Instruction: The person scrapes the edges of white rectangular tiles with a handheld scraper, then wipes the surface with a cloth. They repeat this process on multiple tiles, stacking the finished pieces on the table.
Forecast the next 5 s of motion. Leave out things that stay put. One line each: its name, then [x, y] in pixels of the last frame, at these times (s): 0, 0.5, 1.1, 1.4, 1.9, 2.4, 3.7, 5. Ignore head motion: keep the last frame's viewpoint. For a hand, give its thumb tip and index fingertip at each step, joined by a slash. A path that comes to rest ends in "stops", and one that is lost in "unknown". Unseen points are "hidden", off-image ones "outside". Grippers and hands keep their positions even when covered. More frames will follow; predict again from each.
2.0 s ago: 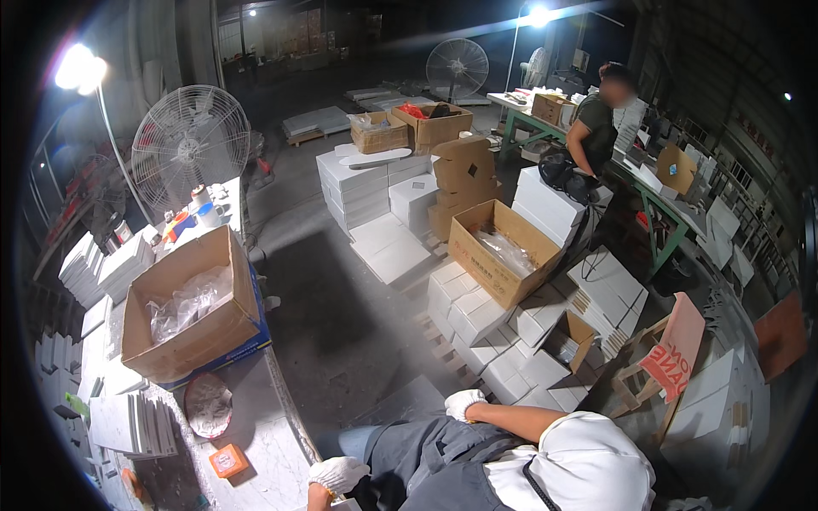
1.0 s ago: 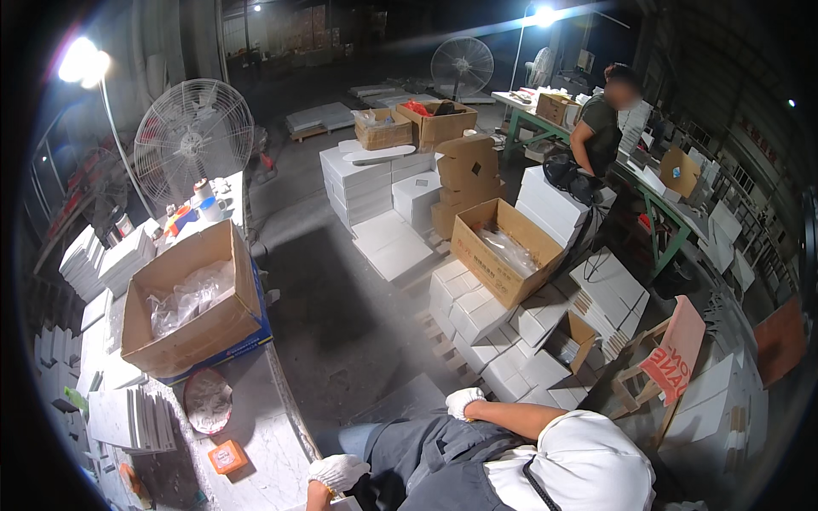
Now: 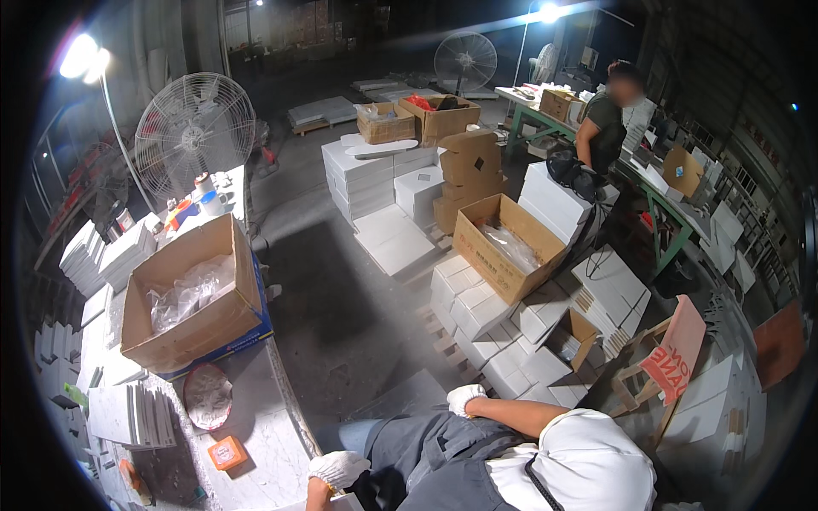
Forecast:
flat metal scraper blade: hidden hidden hidden hidden hidden hidden [423, 383] [385, 463]
right hand: [451, 408]/[457, 405] [452, 408]/[457, 405] [452, 408]/[458, 405] [453, 408]/[459, 405] [453, 407]/[459, 405] [453, 400]/[458, 400] [426, 383]/[422, 386] [395, 460]/[381, 467]

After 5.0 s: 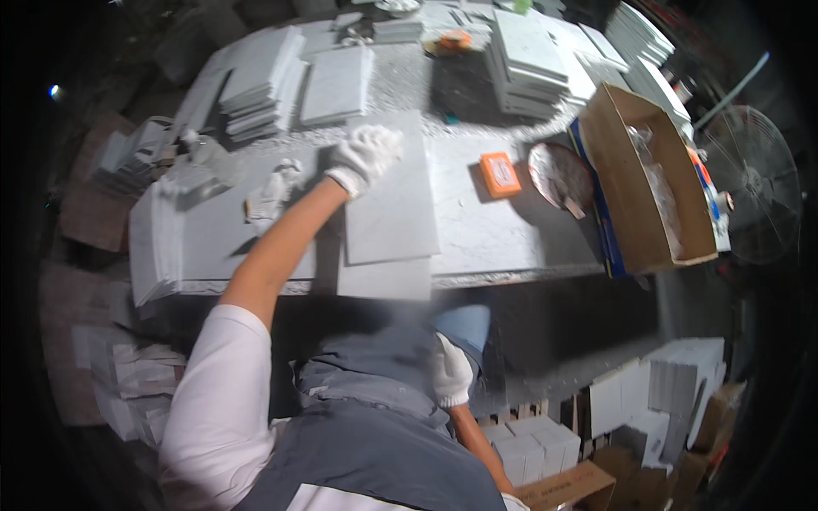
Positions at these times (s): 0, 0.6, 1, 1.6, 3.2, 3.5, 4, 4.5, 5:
flat metal scraper blade: [441, 340] [445, 337] [450, 338] [455, 361] [456, 349] stops
left hand: [397, 155]/[394, 150] [403, 116]/[401, 106] [401, 190]/[416, 170] [431, 322]/[450, 306] [393, 120]/[391, 116] [383, 138]/[382, 130] [395, 271]/[417, 247] [395, 232]/[392, 190] [396, 219]/[381, 173]
right hand: [440, 351]/[439, 335] [440, 345]/[440, 329] [445, 341]/[448, 328] [453, 365]/[444, 355] [449, 359]/[452, 347] stops

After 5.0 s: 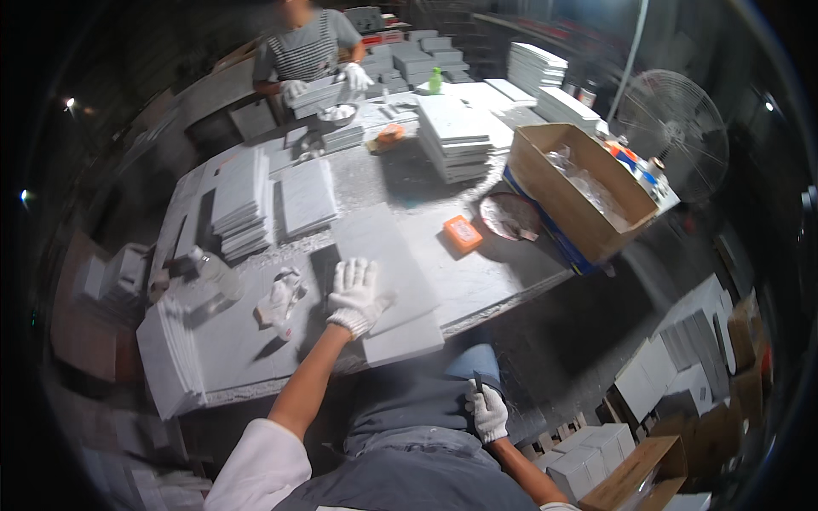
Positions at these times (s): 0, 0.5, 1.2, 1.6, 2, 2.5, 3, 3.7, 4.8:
flat metal scraper blade: [478, 383] [464, 373] [537, 393] [552, 383] [548, 356] [570, 382] [590, 407] [714, 448] [522, 387]
left hand: [393, 294]/[369, 262] [414, 320]/[395, 314] [477, 330]/[480, 319] [483, 285]/[501, 290] [481, 288]/[495, 283] [487, 319]/[501, 312] [496, 325]/[509, 320] [507, 330]/[513, 331] [525, 355]/[530, 342]
right hand: [475, 391]/[471, 383] [464, 390]/[464, 378] [529, 402]/[524, 395] [535, 396]/[538, 386] [533, 379]/[528, 362] [635, 424]/[642, 413] [583, 414]/[579, 405] [698, 448]/[703, 433] [511, 388]/[505, 395]

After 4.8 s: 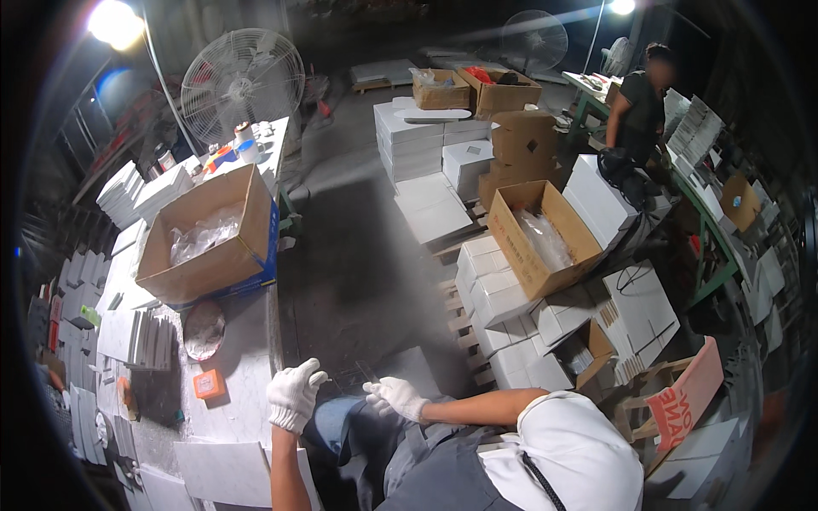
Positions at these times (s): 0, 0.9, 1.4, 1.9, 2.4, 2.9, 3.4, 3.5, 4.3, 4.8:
flat metal scraper blade: [367, 374] [362, 382] [364, 380] [358, 374] [267, 390] [315, 346] [368, 298] [370, 317] [502, 243] [568, 204]
right hand: [365, 385]/[371, 394] [362, 389]/[370, 397] [361, 390]/[370, 396] [358, 383]/[363, 389] [292, 394]/[286, 385] [342, 357]/[335, 358] [365, 318]/[351, 317] [369, 328]/[356, 328] [459, 301]/[443, 306] [563, 214]/[553, 212]

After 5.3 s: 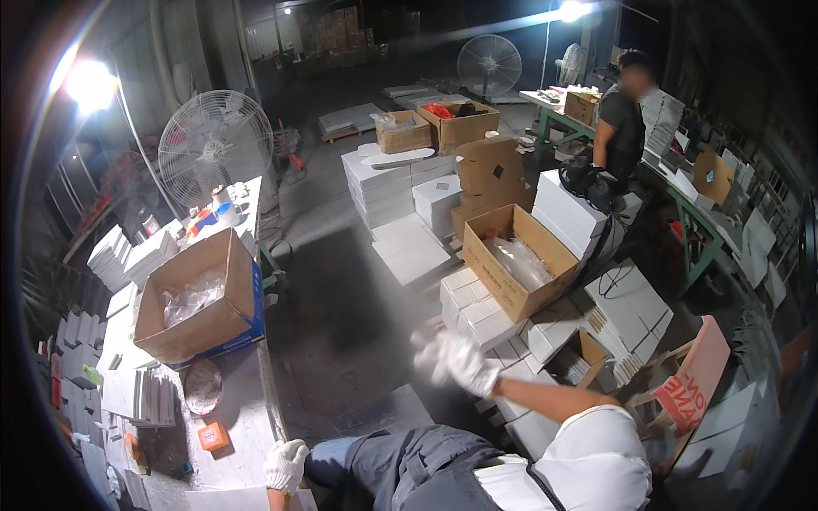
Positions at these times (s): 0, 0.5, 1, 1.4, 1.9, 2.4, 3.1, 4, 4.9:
flat metal scraper blade: [441, 334] [364, 417] [367, 417] [357, 416] [319, 453] [326, 451] [335, 448] hidden hidden
left hand: [304, 449]/[301, 447] [304, 448]/[301, 446] [304, 448]/[301, 447] [304, 455]/[293, 451] [302, 509]/outside [221, 507]/[203, 510] [269, 486]/[246, 478] outside/[205, 506] [232, 503]/[224, 493]
right hand: [432, 354]/[417, 336] [373, 431]/[367, 433] [372, 432]/[375, 430] [365, 428]/[364, 431] [331, 462]/[327, 464] [354, 455]/[350, 460] [344, 456]/[348, 460] [357, 448]/[353, 452] [430, 170]/[435, 173]

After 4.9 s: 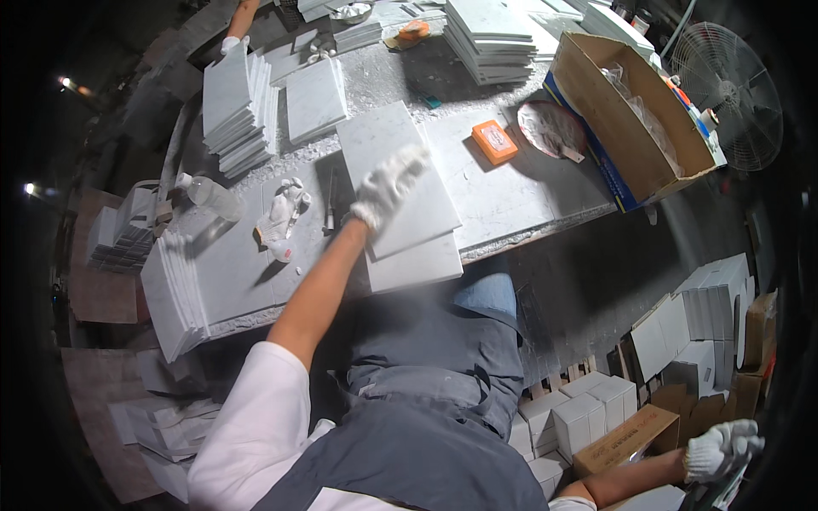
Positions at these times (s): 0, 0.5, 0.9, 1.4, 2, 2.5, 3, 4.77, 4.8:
flat metal scraper blade: hidden [469, 320] [473, 309] [483, 311] [475, 290] [491, 285] [524, 271] [430, 218] [431, 217]
thin needle-tipped applicator: [330, 204] [330, 204] [330, 204] [330, 204] [331, 189] [332, 178] [333, 193] hidden hidden
left hand: [413, 168]/[423, 157] [430, 330]/[434, 328] [406, 328]/[412, 318] [354, 226]/[339, 213] [344, 192]/[341, 186] [375, 193]/[374, 196] [342, 227]/[338, 211] [369, 210]/[357, 226] [367, 209]/[357, 225]
right hand: [749, 451]/[746, 454] [463, 337]/[453, 326] [467, 328]/[456, 318] [475, 330]/[467, 318] [471, 308]/[462, 300] [484, 300]/[475, 296] [512, 289]/[507, 280] [438, 240]/[439, 232] [438, 240]/[439, 233]

